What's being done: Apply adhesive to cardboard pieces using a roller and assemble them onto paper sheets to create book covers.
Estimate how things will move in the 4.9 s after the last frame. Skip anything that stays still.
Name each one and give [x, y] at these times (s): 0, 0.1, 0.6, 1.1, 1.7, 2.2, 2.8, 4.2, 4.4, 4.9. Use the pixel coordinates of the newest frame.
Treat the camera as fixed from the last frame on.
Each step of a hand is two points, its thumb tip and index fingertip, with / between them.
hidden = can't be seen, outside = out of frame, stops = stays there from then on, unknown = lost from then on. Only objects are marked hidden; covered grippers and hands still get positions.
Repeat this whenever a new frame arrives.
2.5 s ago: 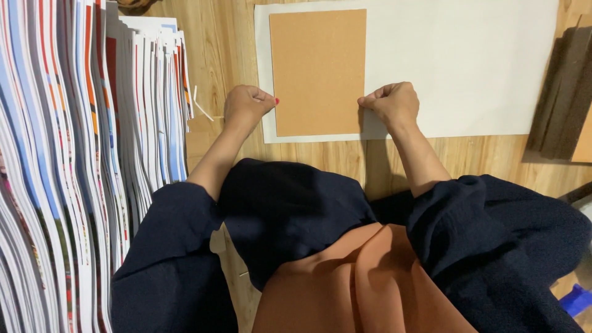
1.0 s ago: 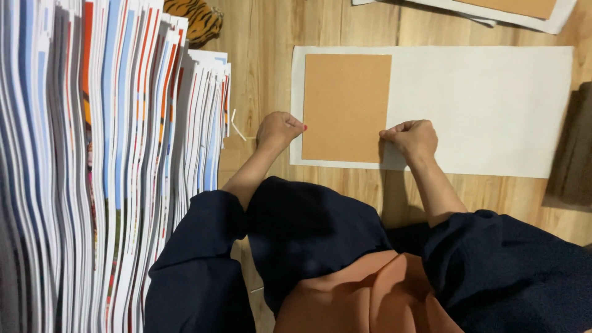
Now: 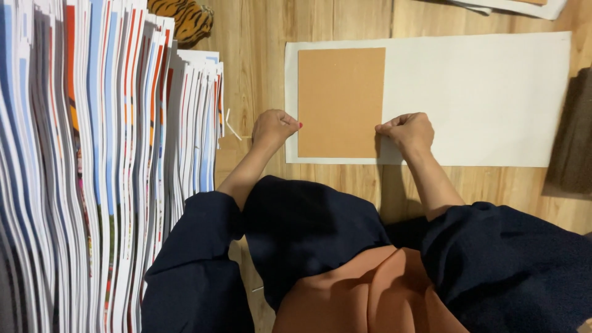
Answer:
large brown cardboard panel: [339, 104] [340, 103] [340, 101] [341, 103] [340, 103] [322, 102] stops
left hand: [298, 126]/[295, 127] [297, 126]/[295, 126] [295, 125]/[295, 126] [296, 125]/[291, 111] [298, 124]/[304, 81] [299, 125]/[304, 81] [321, 145]/[330, 108] [325, 98]/[309, 71] [321, 64]/[311, 41] [337, 49]/[325, 24]
right hand: [380, 128]/[388, 132] [380, 128]/[388, 132] [380, 126]/[387, 129] [383, 127]/[387, 131] [380, 128]/[387, 97] [457, 135]/[482, 113] [451, 151]/[476, 129] outside outside outside

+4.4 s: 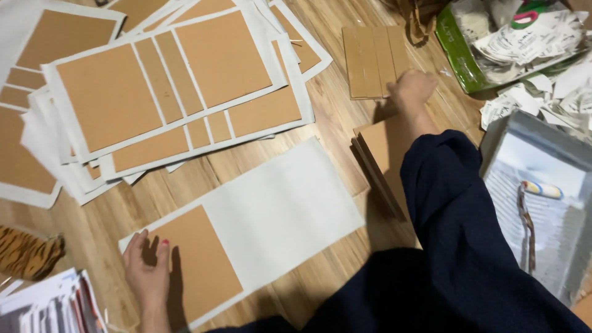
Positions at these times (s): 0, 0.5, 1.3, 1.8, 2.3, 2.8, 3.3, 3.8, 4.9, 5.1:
narrow brown cardboard strip: [400, 58] [402, 62] [270, 119] [205, 241] [242, 235] [239, 229] stops
left hand: [162, 244]/[146, 231] [170, 226]/[152, 214] [230, 223]/[227, 217] [225, 270]/[226, 270] [236, 268]/[235, 264] [226, 253]/[228, 253] [227, 251]/[228, 254] [231, 250]/[230, 255] stops
right hand: [386, 83]/[409, 90] [398, 81]/[427, 81] [302, 157]/[309, 157] [248, 290]/[245, 303] [259, 255]/[263, 249] [249, 240]/[254, 239] stops

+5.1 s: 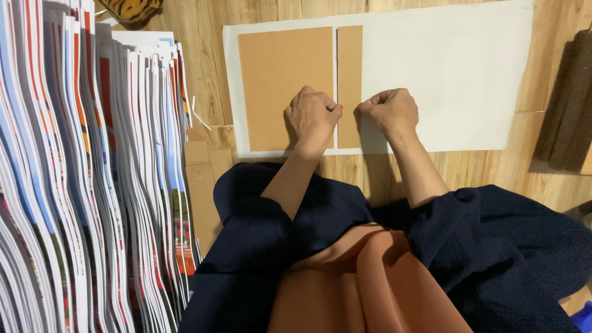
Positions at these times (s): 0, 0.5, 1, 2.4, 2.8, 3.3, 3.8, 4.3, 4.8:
left hand: [338, 108]/[335, 114] [337, 108]/[333, 112] [335, 150]/[333, 91] stops
right hand: [363, 104]/[369, 111] [360, 103]/[369, 111] [361, 105]/[366, 112] [359, 135]/[365, 119] [359, 134]/[362, 118] [359, 126]/[364, 98] [359, 125]/[362, 100] stops

